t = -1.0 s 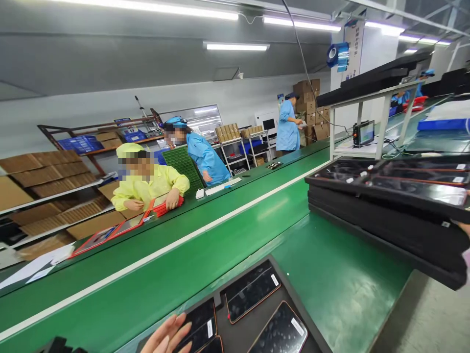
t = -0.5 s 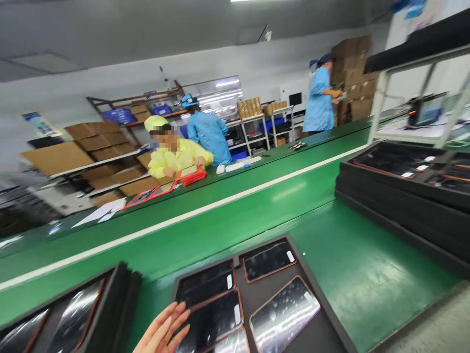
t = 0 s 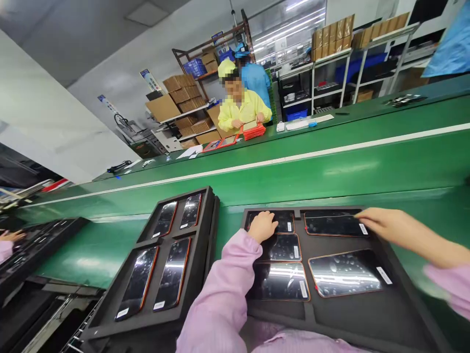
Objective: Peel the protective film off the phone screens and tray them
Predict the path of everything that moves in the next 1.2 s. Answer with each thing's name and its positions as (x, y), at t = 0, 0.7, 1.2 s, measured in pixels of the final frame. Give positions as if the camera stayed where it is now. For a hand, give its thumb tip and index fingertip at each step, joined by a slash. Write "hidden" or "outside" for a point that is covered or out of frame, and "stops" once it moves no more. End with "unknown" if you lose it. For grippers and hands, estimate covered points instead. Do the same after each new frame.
orange-edged phone: (348, 273) (348, 273) (350, 287)
left hand: (279, 222)/(276, 218) (272, 224)/(275, 220) (277, 259)/(273, 248)

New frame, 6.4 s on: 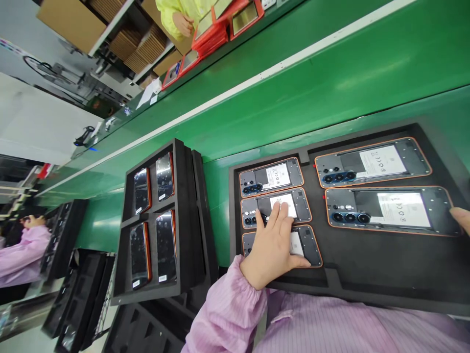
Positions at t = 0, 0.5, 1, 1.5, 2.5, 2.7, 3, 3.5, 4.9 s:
orange-edged phone: (371, 162) (371, 162) (371, 162) (371, 162) (371, 162) (371, 162) (363, 170) (389, 198) (361, 252)
orange-edged phone: (271, 176) (271, 176) (271, 176) (271, 176) (275, 173) (274, 176) (274, 186) (276, 207) (282, 205)
orange-edged phone: (389, 211) (389, 211) (389, 211) (389, 211) (389, 211) (389, 211) (389, 211) (389, 211) (362, 262)
left hand: (308, 270)/(293, 220) (306, 259)/(292, 220) (332, 265)/(329, 242) (350, 263)/(347, 241) (286, 174)/(282, 168) (277, 173)/(268, 166) (281, 172)/(268, 172) (280, 190)/(270, 192) (274, 198)/(266, 199)

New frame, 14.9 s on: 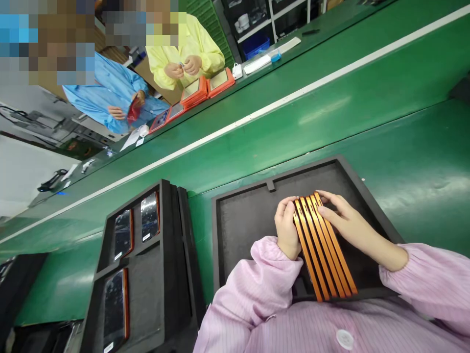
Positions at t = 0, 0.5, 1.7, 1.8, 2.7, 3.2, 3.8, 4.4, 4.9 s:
stack of orange-edged phones: (323, 245) (320, 250) (322, 249) (326, 251) (328, 210) (330, 245) (340, 266) (336, 268) (338, 269)
left hand: (294, 198)/(297, 200) (306, 199)/(310, 195) (313, 199)/(318, 199) (317, 198)/(321, 198) (322, 257)/(294, 187) unknown
right hand: (315, 206)/(311, 193) (314, 216)/(310, 198) (334, 231)/(311, 216) (341, 248)/(309, 249) (321, 230)/(326, 186) (344, 287)/(335, 219) (359, 327)/(346, 245) (362, 327)/(332, 228) (332, 304)/(335, 240)

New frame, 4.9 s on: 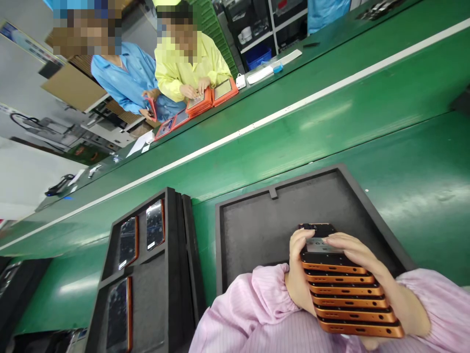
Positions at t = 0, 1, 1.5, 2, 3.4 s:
stack of orange-edged phones: (345, 286) (347, 289) (345, 288) (345, 280) (334, 268)
right hand: (340, 322)/(341, 256) (373, 343)/(347, 253) (370, 339)/(343, 248) (357, 322)/(339, 243) (316, 226)/(311, 214)

